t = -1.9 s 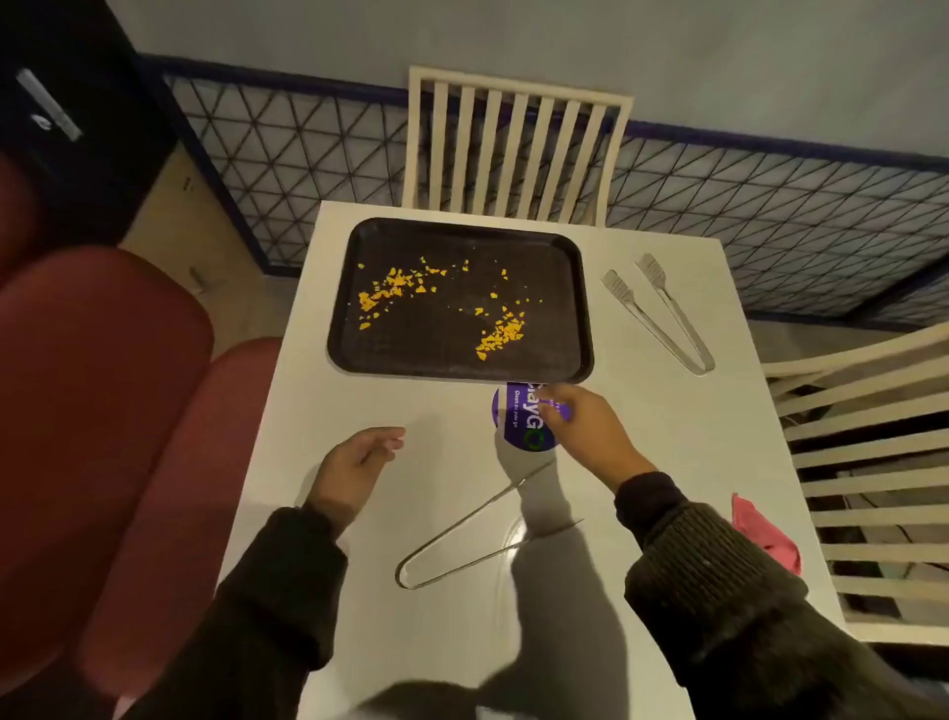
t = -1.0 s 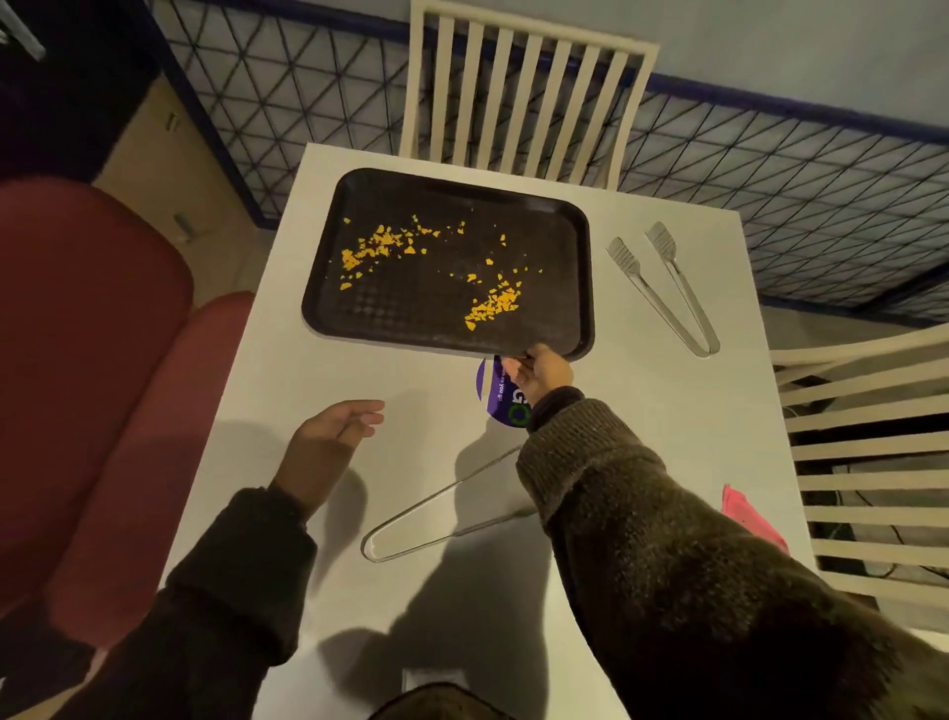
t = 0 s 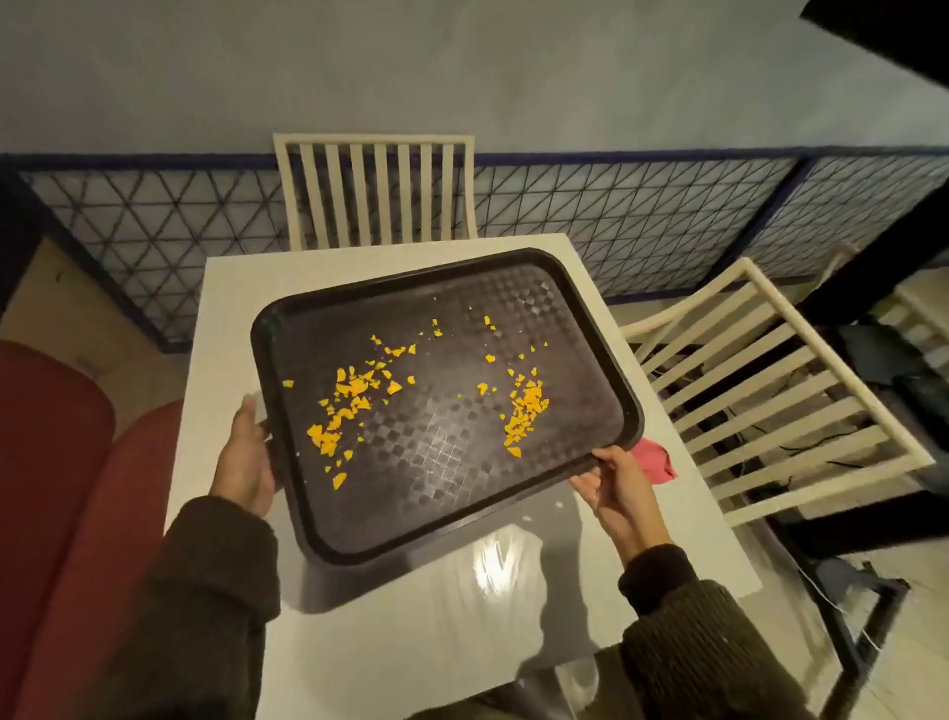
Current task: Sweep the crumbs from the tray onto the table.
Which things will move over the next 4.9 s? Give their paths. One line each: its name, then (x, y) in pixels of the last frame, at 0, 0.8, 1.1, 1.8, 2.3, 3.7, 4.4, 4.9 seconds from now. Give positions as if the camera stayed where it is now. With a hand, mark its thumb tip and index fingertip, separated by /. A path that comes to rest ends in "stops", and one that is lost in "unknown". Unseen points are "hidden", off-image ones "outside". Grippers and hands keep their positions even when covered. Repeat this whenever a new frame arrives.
dark brown plastic tray: (442, 398) (514, 526) (445, 527) (404, 525) (448, 511) stops
pink cleaning cloth: (651, 462) (651, 462) (651, 462) (608, 463) (470, 587) (523, 459) (517, 437) (517, 440)
yellow crumbs: (423, 404) (512, 540) (437, 544) (408, 538) (449, 528) (412, 553) stops
left hand: (251, 395)/(301, 403) (359, 533)/(375, 546) (298, 570)/(314, 587) (252, 596)/(277, 597) (310, 573)/(329, 565) (309, 576)/(327, 561) (310, 572)/(331, 556) (313, 564)/(338, 550)
right hand: (588, 455)/(589, 441) (669, 567)/(668, 585) (687, 531)/(678, 546) (633, 475)/(622, 459) (498, 616)/(475, 575) (548, 484)/(524, 459) (540, 457)/(519, 432) (529, 464)/(515, 463)

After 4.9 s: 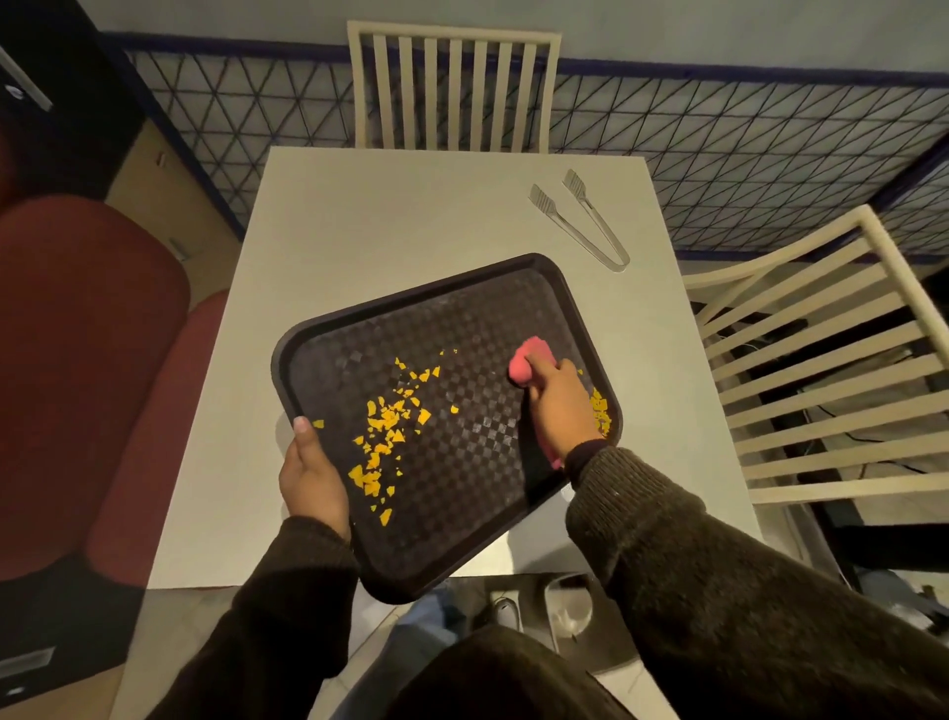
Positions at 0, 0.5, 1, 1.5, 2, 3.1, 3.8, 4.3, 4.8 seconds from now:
dark brown plastic tray: (443, 416) (437, 410) (426, 400) (421, 399) (429, 396) (453, 401) (445, 401) stops
pink cleaning cloth: (529, 361) (534, 464) (608, 428) (578, 371) (612, 442) (418, 426) (465, 442) (375, 396) (333, 382)
yellow crumbs: (394, 430) (389, 422) (374, 416) (368, 415) (372, 413) (404, 392) (407, 393) (536, 458) (553, 446)
left hand: (294, 417)/(327, 417) (294, 408)/(317, 408) (281, 396)/(310, 404) (272, 394)/(299, 402) (284, 391)/(312, 401) (307, 391)/(341, 389) (299, 402)/(333, 399) (297, 401)/(331, 394) (300, 402)/(337, 392)
right hand: (529, 380)/(516, 377) (534, 482)/(526, 466) (607, 440)/(604, 436) (573, 387)/(557, 385) (615, 442)/(620, 439) (434, 467)/(409, 437) (488, 498)/(454, 455) (404, 431)/(367, 388) (355, 424)/(332, 385)

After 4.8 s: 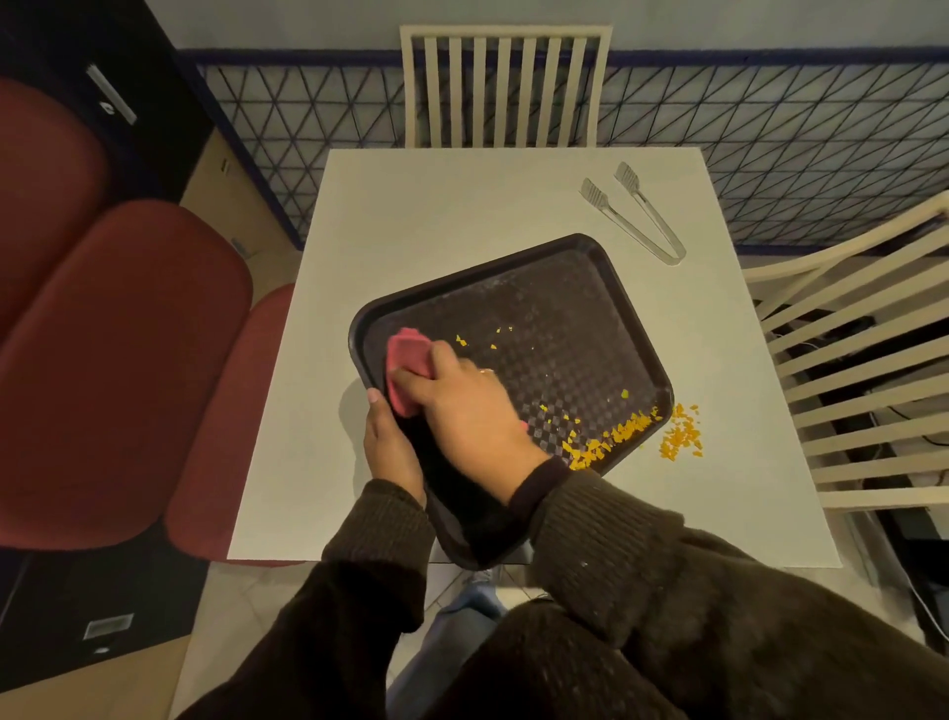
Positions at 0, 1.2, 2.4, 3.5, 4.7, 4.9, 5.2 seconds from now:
dark brown plastic tray: (509, 386) (503, 383) (511, 378) (505, 370) (499, 354) (498, 354) (502, 362)
pink cleaning cloth: (408, 367) (586, 378) (536, 470) (579, 388) (647, 414) (682, 415) (668, 380)
yellow crumbs: (620, 434) (662, 432) (653, 434) (680, 431) (693, 424) (689, 405) (682, 430)
left hand: (374, 386)/(405, 379) (369, 381)/(388, 379) (382, 366)/(399, 367) (375, 355)/(392, 354) (352, 340)/(379, 340) (349, 339)/(375, 343) (357, 342)/(381, 345)
right hand: (424, 408)/(403, 371) (589, 396)/(576, 381) (556, 513)/(536, 493) (592, 420)/(575, 375) (636, 443)/(630, 441) (670, 444)/(658, 441) (673, 411)/(657, 402)

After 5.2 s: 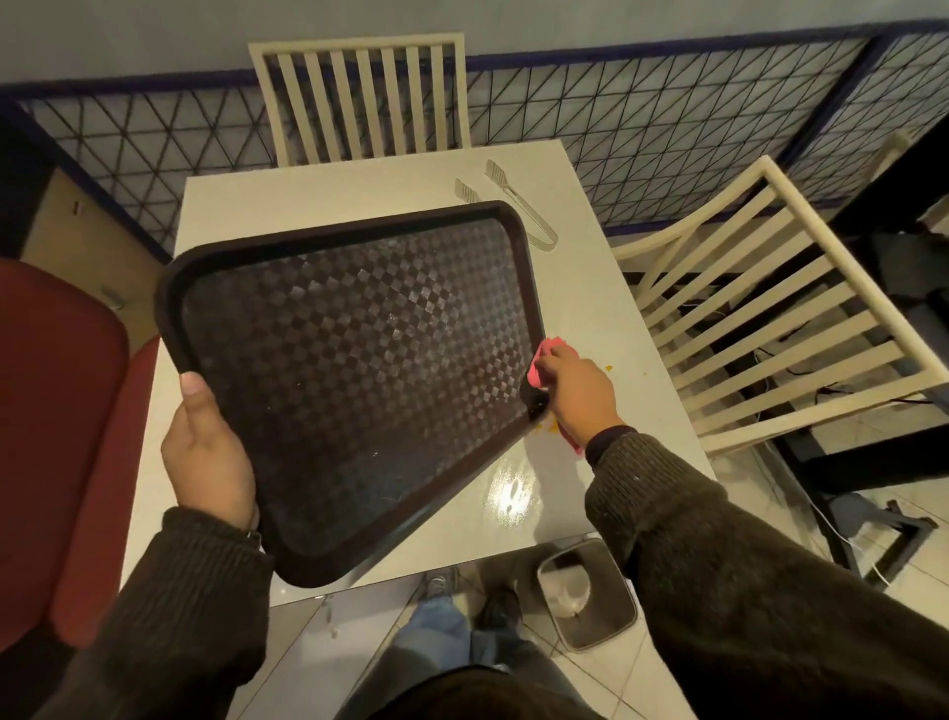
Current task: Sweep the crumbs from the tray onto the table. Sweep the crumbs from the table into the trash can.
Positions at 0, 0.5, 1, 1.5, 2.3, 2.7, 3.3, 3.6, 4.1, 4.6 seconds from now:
dark brown plastic tray: (359, 371) (368, 355) (369, 347) (389, 361) (361, 308) (384, 307) (356, 347) (374, 359) (367, 341) (318, 214)
pink cleaning cloth: (546, 359) (569, 437) (547, 372) (572, 403) (537, 381) (562, 390) (614, 285) (583, 303) (599, 310) (599, 310)
left hand: (175, 377)/(221, 376) (186, 366)/(243, 388) (187, 365)/(237, 364) (197, 389)/(259, 418) (187, 277)/(248, 297) (235, 259)/(275, 281) (176, 325)/(207, 359) (190, 340)/(222, 359) (162, 298)/(212, 321) (179, 246)/(182, 225)
right hand: (554, 388)/(540, 383) (563, 415)/(554, 419) (545, 387)/(530, 390) (578, 413)/(569, 409) (531, 395)/(515, 395) (544, 398)/(542, 401) (626, 303)/(605, 286) (578, 319)/(562, 314) (528, 293)/(523, 287) (438, 190)/(433, 195)

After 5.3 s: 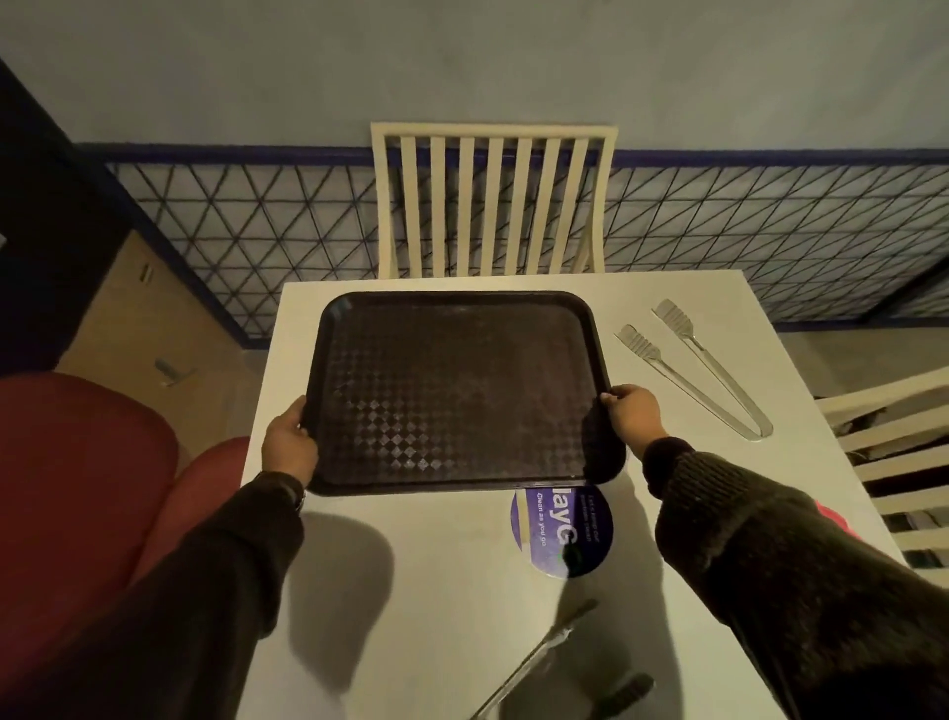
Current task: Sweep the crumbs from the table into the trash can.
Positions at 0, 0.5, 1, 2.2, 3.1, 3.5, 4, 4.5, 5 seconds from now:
pink cleaning cloth: (833, 518) (833, 518) (833, 518) (826, 566) (778, 703) (646, 687) outside outside (810, 696)
left hand: (299, 435)/(317, 405) (456, 476)/(471, 465) outside (863, 610)/(856, 566) outside outside outside outside outside
right hand: (606, 394)/(604, 397) (704, 547)/(700, 524) outside outside outside outside outside outside outside

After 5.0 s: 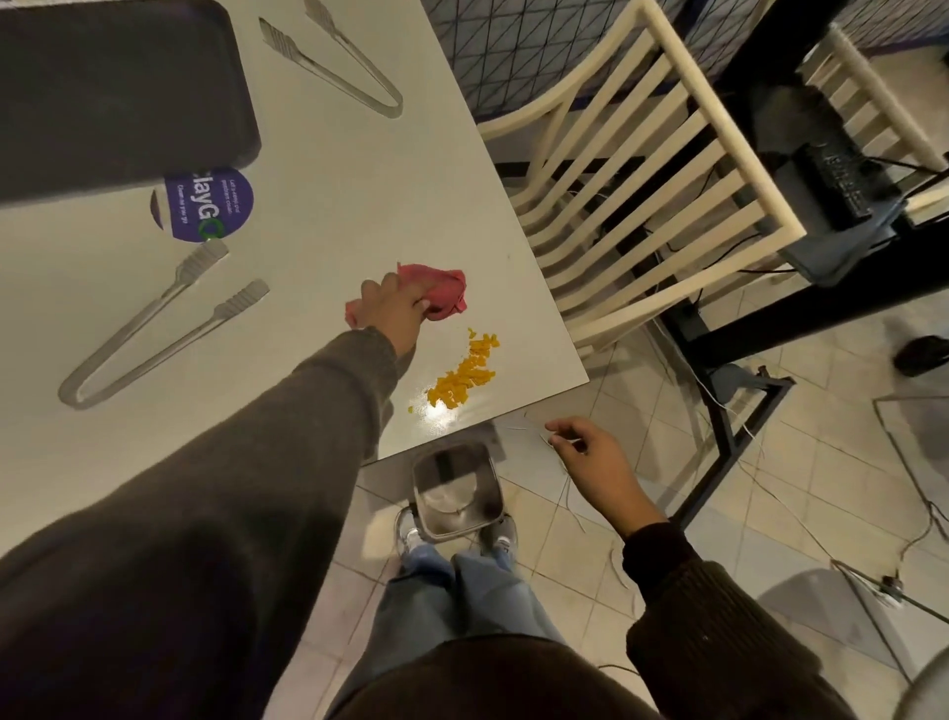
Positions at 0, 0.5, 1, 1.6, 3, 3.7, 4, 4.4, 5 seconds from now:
pink cleaning cloth: (427, 291) (503, 350) (417, 313) (440, 359) (523, 356) (442, 278) (448, 215) (525, 273) (513, 408)
yellow crumbs: (463, 376) (467, 394) (441, 399) (440, 397) (478, 475) stops
left hand: (420, 298)/(423, 294) (487, 354)/(494, 346) (381, 329)/(382, 311) (427, 370)/(424, 355) (505, 360)/(513, 352) (418, 285)/(420, 279) (431, 221)/(415, 217) (511, 289)/(513, 282) (487, 409)/(494, 405)
right hand: (554, 435)/(544, 427) (590, 443)/(579, 439) (593, 431)/(579, 425) (626, 445)/(614, 439) (594, 451)/(581, 444) (580, 399)/(567, 394) (595, 392)/(583, 385) (589, 385)/(575, 381) (566, 394)/(555, 387)

